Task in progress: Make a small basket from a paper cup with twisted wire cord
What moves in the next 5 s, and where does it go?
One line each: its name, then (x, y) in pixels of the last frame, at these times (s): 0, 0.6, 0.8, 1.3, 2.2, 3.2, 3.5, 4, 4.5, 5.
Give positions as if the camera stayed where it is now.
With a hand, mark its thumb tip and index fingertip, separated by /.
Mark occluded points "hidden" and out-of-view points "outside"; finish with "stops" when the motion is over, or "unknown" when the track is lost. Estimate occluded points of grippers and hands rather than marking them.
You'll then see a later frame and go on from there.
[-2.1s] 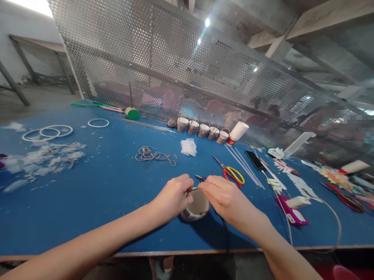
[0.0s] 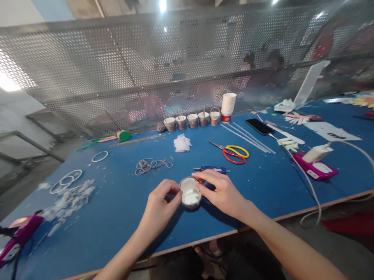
left hand: (180, 192)/(180, 197) (181, 192)/(180, 200) (180, 193)/(182, 199) (181, 192)/(181, 199) (180, 192)/(183, 193) (178, 190)/(182, 190) (177, 190)/(181, 191) (181, 199)/(187, 189) (175, 195)/(182, 188) (177, 192)/(181, 193)
right hand: (197, 184)/(189, 177) (197, 183)/(189, 184) (199, 183)/(191, 186) (188, 186)/(181, 186) (197, 206)/(193, 180) (196, 205)/(194, 181) (198, 193)/(193, 178) (186, 184)/(179, 187) (184, 184)/(176, 188) (184, 184)/(176, 188)

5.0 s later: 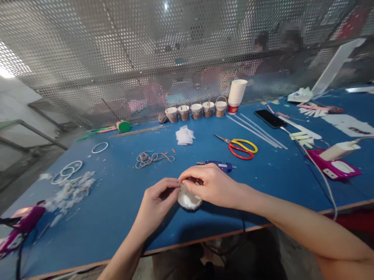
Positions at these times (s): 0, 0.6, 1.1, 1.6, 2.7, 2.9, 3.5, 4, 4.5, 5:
paper cup basket with twisted cord handle: (190, 198) (190, 193) (190, 193) (191, 192) (188, 189) (186, 187) (189, 192) (186, 197) (185, 201) (185, 202)
blue hot glue gun: (221, 166) (221, 166) (227, 170) (241, 163) (257, 181) (236, 203) (210, 221) (208, 212) (206, 214) (208, 217)
left hand: (178, 189)/(183, 190) (178, 188)/(181, 185) (177, 187)/(180, 184) (178, 186)/(180, 183) (176, 181)/(178, 181) (176, 182)/(178, 181) (176, 192)/(177, 193) (171, 197)/(173, 196) (169, 202)/(171, 196) (169, 203)/(170, 197)
right hand: (186, 182)/(177, 186) (231, 171)/(235, 172) (226, 174)/(232, 177) (236, 167)/(241, 166) (232, 194)/(226, 204) (222, 217)/(218, 219) (208, 239)/(198, 211) (200, 227)/(202, 228) (199, 232)/(197, 237) (200, 235)/(197, 239)

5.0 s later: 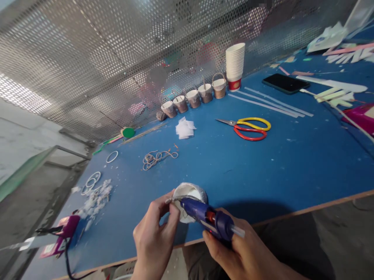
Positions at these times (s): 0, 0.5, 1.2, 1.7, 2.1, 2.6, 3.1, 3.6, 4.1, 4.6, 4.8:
paper cup basket with twisted cord handle: (189, 200) (189, 202) (190, 203) (190, 204) (190, 205) (190, 206) (191, 208) (191, 208) (190, 209) stops
blue hot glue gun: (210, 218) (210, 220) (211, 220) (214, 226) (212, 222) (211, 227) (210, 230) (211, 230) (211, 231) (209, 237) (208, 239)
left hand: (173, 203)/(173, 197) (172, 205)/(175, 199) (172, 205)/(174, 197) (172, 206)/(175, 198) (170, 209)/(174, 203) (171, 208)/(174, 201) (171, 209)/(174, 203) (171, 210)/(175, 205) (169, 213)/(172, 204) (170, 214)/(171, 206) (168, 216)/(170, 207)
right hand: (208, 235)/(205, 238) (208, 234)/(205, 238) (208, 234)/(205, 237) (209, 239)/(206, 243) (209, 237)/(205, 241) (209, 242)/(206, 245) (207, 242)/(206, 243) (207, 244)/(204, 245) (209, 242)/(204, 241) (209, 248)/(205, 252) (210, 249)/(207, 252)

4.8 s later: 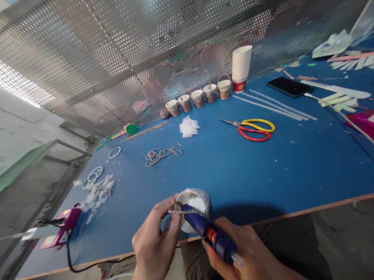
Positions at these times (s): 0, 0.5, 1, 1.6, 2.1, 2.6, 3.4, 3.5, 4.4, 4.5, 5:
blue hot glue gun: (212, 234) (215, 227) stops
left hand: (173, 210)/(175, 202) (174, 205)/(177, 201) (175, 208)/(180, 205) (177, 211)/(183, 212) (177, 214)/(181, 217) (177, 216)/(179, 222) (176, 215)/(179, 223) stops
right hand: (213, 244)/(210, 246) (215, 243)/(213, 247) (214, 238)/(214, 248) (215, 237)/(207, 236) (213, 239)/(210, 242) (212, 237)/(207, 238) (213, 238)/(214, 244) (215, 239)/(217, 248) (212, 238)/(210, 243) stops

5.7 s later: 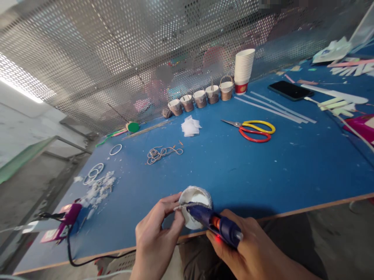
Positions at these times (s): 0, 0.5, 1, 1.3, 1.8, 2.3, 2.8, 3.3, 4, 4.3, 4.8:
blue hot glue gun: (216, 222) (214, 223) (213, 223) (214, 226) (214, 226) (213, 231) (213, 223) (214, 222) (211, 229) (217, 228) (211, 223)
right hand: (215, 233)/(211, 238) (214, 233)/(214, 241) (214, 232)/(213, 243) (215, 235)/(213, 243) (213, 235)/(210, 241) (216, 241)/(215, 248) (210, 235)/(210, 242) (210, 234)/(208, 238) (211, 239)/(209, 245) (214, 239)/(214, 245) (213, 234)/(214, 245)

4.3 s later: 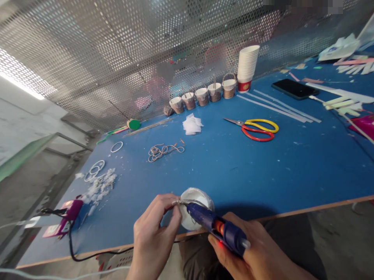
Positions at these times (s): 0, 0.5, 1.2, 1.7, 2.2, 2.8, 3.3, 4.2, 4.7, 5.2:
blue hot glue gun: (219, 226) (213, 222) (211, 222) (214, 224) (210, 224) (213, 225) (210, 224) (215, 222) (220, 232) (211, 226)
right hand: (216, 237)/(216, 243) (215, 233)/(215, 243) (213, 233)/(210, 243) (216, 234)/(212, 243) (214, 233)/(212, 240) (213, 235)/(212, 243) (213, 235)/(210, 242) (211, 236)/(208, 238) (218, 242)/(215, 247) (213, 237)/(209, 240)

